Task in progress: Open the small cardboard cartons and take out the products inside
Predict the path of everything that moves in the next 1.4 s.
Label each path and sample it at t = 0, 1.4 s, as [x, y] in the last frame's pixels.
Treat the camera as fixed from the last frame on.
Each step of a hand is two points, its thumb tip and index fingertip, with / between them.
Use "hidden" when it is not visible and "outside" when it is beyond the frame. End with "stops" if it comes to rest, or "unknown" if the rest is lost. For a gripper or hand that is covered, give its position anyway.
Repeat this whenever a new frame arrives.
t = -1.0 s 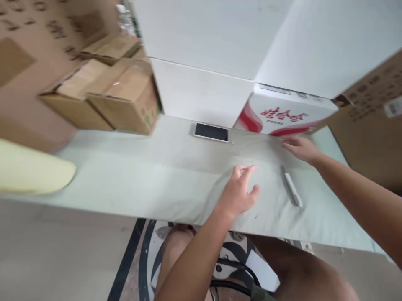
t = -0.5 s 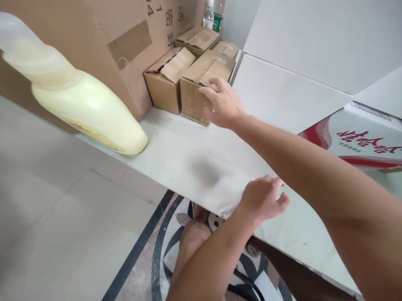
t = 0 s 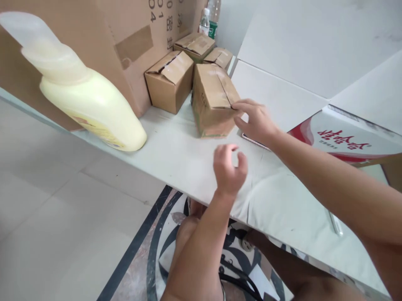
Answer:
brown taped carton with green print: [215, 99] [272, 213]
white utility knife: [335, 222] [351, 212]
left hand: [238, 153]/[239, 150] [284, 173]/[289, 164]
right hand: [236, 117]/[228, 110] [343, 220]/[349, 206]

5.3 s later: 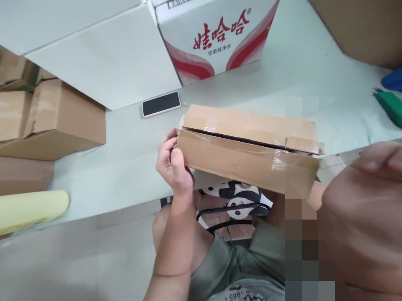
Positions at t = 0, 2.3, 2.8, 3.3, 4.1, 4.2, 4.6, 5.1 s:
brown taped carton with green print: [248, 152] [246, 169] [245, 170] [245, 174] [240, 182] [236, 188] [243, 180] [237, 176]
pale blue-white product box: hidden [235, 170] [236, 172] [227, 172] [227, 190] [222, 197] [221, 192] [226, 174]
left hand: [176, 150]/[180, 141] [195, 183]/[213, 174] [173, 187]/[210, 181] [171, 187]/[178, 183] [174, 186]/[184, 185] [175, 187]/[184, 185] [174, 184]/[184, 183] [165, 178]/[176, 179]

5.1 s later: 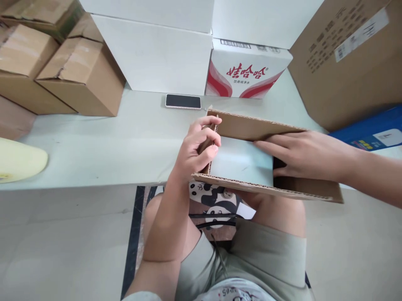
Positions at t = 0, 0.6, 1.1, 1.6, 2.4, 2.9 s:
brown taped carton with green print: [261, 156] [263, 155] [256, 152] [258, 152] [250, 149] [254, 153]
pale blue-white product box: [242, 162] [252, 160] [253, 155] [252, 154] [243, 152] [250, 154]
left hand: [213, 146]/[217, 150] [219, 148]/[222, 152] [221, 148]/[222, 153] [224, 148]/[225, 152] [194, 140]/[192, 148] [223, 152]/[220, 156]
right hand: [269, 165]/[252, 146] [283, 166]/[282, 162] [284, 180]/[279, 157] [274, 177]/[285, 153] [274, 173]/[275, 142] [271, 174]/[261, 140]

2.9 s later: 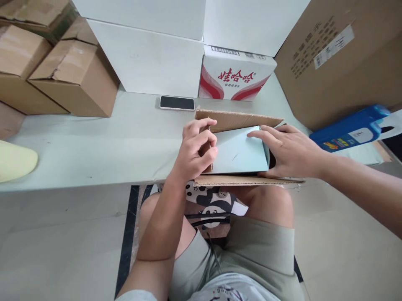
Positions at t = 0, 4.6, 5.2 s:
brown taped carton with green print: [242, 149] [254, 168] [256, 154]
pale blue-white product box: [239, 150] hidden [277, 52]
left hand: [213, 148]/[211, 152] [223, 113]/[219, 130] [221, 122]/[218, 133]

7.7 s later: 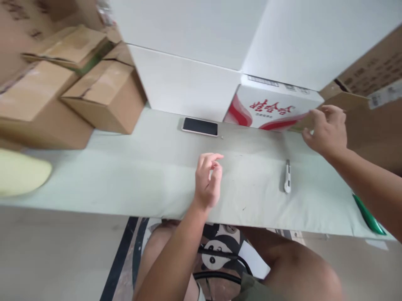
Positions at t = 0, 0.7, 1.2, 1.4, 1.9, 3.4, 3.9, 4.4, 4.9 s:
white utility knife: [288, 177] [288, 177] [288, 177] [288, 177] [288, 177] [321, 244] [306, 237] [318, 204] [324, 186]
narrow plain brown carton: [107, 96] [108, 101] [136, 128] [203, 170] [251, 195] [284, 208] [284, 205] [283, 205] [284, 213]
left hand: [218, 165]/[223, 159] [142, 164]/[146, 175] [113, 171]/[120, 174] [146, 161]/[138, 155] [226, 163]/[227, 160] [263, 180]/[253, 171] [264, 180]/[253, 171] [264, 179]/[249, 168] [253, 172]/[244, 185]
right hand: [301, 129]/[306, 111] [100, 124]/[94, 109] [168, 154]/[158, 134] [231, 195]/[225, 182] [283, 194]/[284, 191] [323, 246]/[307, 251] [305, 243]/[298, 249] unknown

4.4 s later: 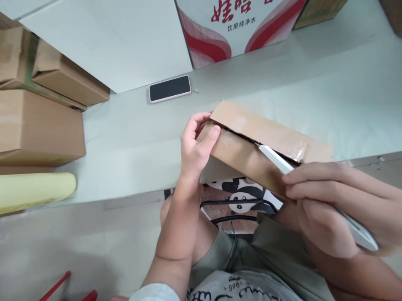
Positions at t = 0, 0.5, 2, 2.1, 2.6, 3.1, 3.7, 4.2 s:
white utility knife: [322, 126] [346, 97] [325, 112] stops
narrow plain brown carton: [264, 146] [265, 155] [240, 149] [243, 149] [273, 171] [273, 156] [287, 137] [299, 132]
left hand: [220, 124]/[213, 117] [191, 121]/[201, 140] [191, 113]/[197, 132] [187, 126]/[195, 141] [184, 188]/[198, 171] [201, 179]/[210, 163] [346, 232]/[364, 201] [332, 207]/[322, 161]

